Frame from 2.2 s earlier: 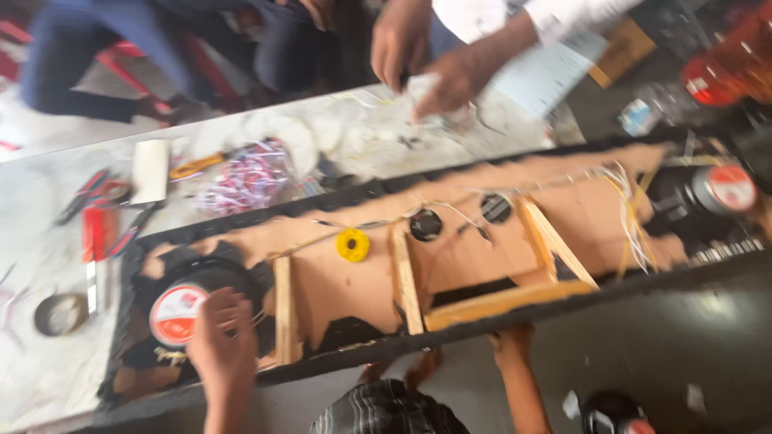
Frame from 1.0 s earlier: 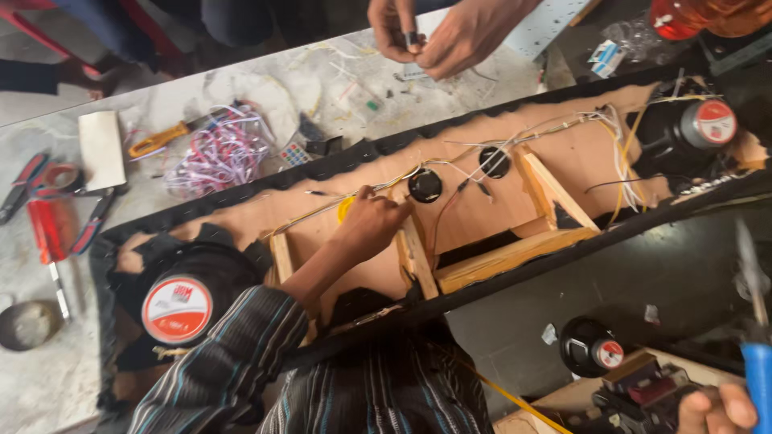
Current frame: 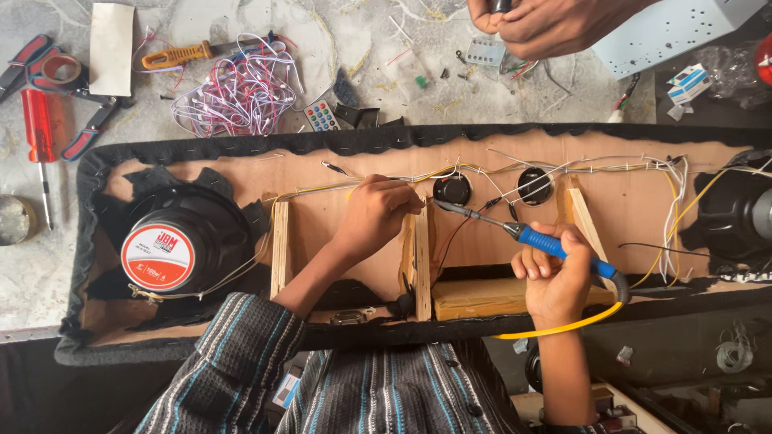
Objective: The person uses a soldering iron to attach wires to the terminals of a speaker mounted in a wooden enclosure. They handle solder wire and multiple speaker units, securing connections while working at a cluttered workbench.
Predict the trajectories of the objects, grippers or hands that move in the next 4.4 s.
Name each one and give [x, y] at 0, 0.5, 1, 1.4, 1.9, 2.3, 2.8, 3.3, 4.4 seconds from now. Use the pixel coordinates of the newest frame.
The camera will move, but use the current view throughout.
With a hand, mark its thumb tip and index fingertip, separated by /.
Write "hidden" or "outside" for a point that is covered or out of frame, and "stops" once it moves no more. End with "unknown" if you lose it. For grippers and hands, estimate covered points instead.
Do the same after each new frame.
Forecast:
blue soldering iron with yellow cord: [537, 239] [538, 235] [547, 238] [631, 229] [568, 209] [512, 182] [496, 179] [493, 180] [534, 186]
left hand: [416, 203]/[413, 207] [416, 200]/[414, 205] [418, 214]/[415, 208] [454, 168]/[451, 163] [417, 184]/[413, 182] [418, 183]/[416, 183] [418, 191]/[418, 192] [417, 195]/[418, 194] [423, 203]/[426, 194]
right hand: [572, 235]/[540, 232] [574, 233]/[541, 231] [584, 236]/[553, 233] [682, 231]/[639, 229] [606, 200]/[571, 202] [535, 164]/[510, 179] [515, 161]/[494, 175] [510, 162]/[488, 175] [561, 170]/[534, 181]

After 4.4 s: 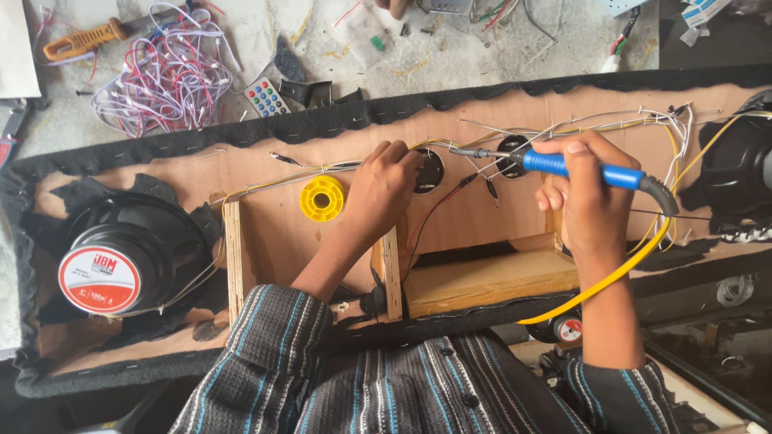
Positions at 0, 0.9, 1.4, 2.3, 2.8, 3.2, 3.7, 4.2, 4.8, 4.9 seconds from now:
blue soldering iron with yellow cord: [542, 163] [552, 163] [553, 164] [555, 173] [530, 188] [492, 197] [481, 196] [478, 195] [503, 202] [509, 204]
left hand: [413, 176]/[416, 166] [411, 183]/[416, 178] [418, 189]/[425, 180] [411, 174]/[418, 169] [406, 173]/[421, 137] [402, 170]/[411, 128] [402, 167]/[409, 138] [404, 164]/[409, 140] stops
right hand: [576, 144]/[543, 156] [583, 145]/[551, 157] [586, 148]/[553, 159] [588, 158]/[555, 167] [558, 176]/[530, 186] [511, 182]/[491, 191] [497, 182]/[481, 188] [489, 180]/[478, 185] [521, 193]/[502, 197] [527, 193]/[508, 195]

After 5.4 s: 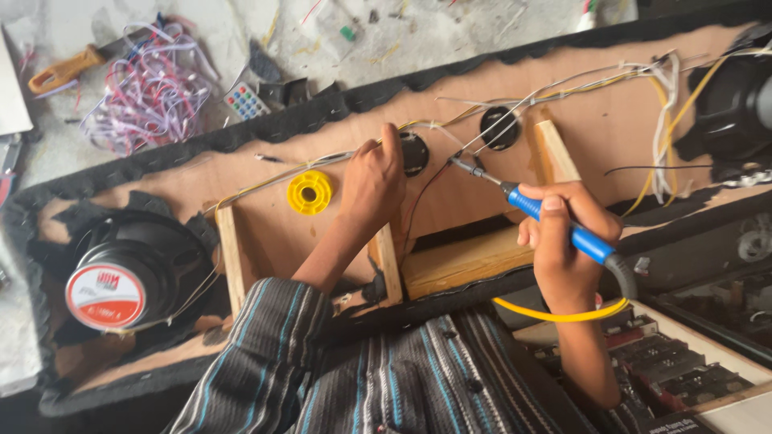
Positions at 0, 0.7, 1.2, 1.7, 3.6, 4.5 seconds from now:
blue soldering iron with yellow cord: [525, 203] outside outside [569, 269] hidden hidden
yellow solder wire spool: [309, 193] [309, 193] [309, 181] [296, 212] hidden [290, 178]
thin white speaker wire: [466, 102] [508, 79] [554, 81] [555, 63] hidden [557, 25]
left hand: [390, 162]/[390, 141] [460, 90]/[460, 80] [482, 78]/[475, 74] [482, 68]/[479, 60] [313, 45]/[305, 53] [511, 39]/[501, 39]
right hand: [548, 193]/[526, 194] outside outside [562, 269]/[569, 251] [365, 53]/outside [515, 48]/outside

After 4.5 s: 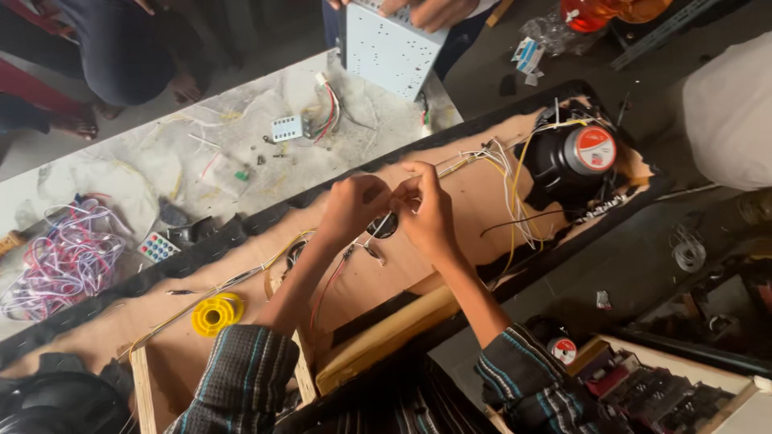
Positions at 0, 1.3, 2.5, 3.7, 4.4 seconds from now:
yellow solder wire spool: [216, 315] [216, 311] [228, 303] stops
thin white speaker wire: [396, 190] [402, 196] [411, 190] [421, 191] [416, 182]
left hand: [388, 198]/[384, 198] [398, 199]/[399, 206] [409, 183]/[409, 190] [418, 187]/[422, 204] [418, 192]/[414, 193]
right hand: [393, 203]/[403, 168] [406, 205]/[405, 173] [417, 185]/[414, 178] [445, 163]/[433, 151] [428, 195]/[419, 177]

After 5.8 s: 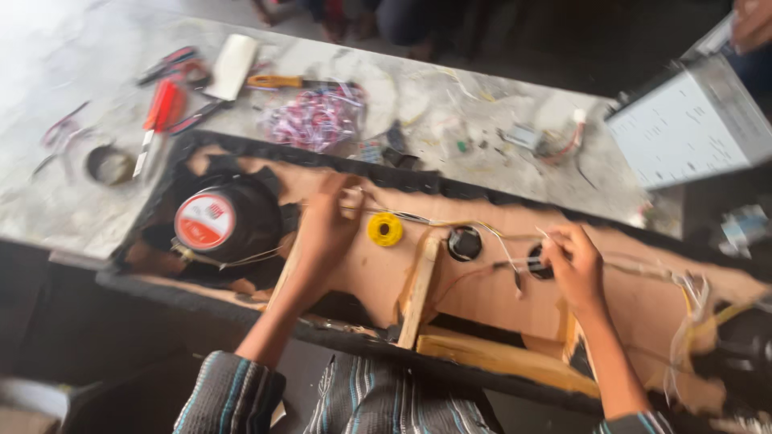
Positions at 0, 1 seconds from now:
round metal flux tin: [109, 164] [138, 101]
thin white speaker wire: [551, 239] [569, 251]
left hand: [359, 198]/[352, 183] [198, 155]/[135, 104]
right hand: [553, 245]/[555, 236] [568, 255]/[569, 248]

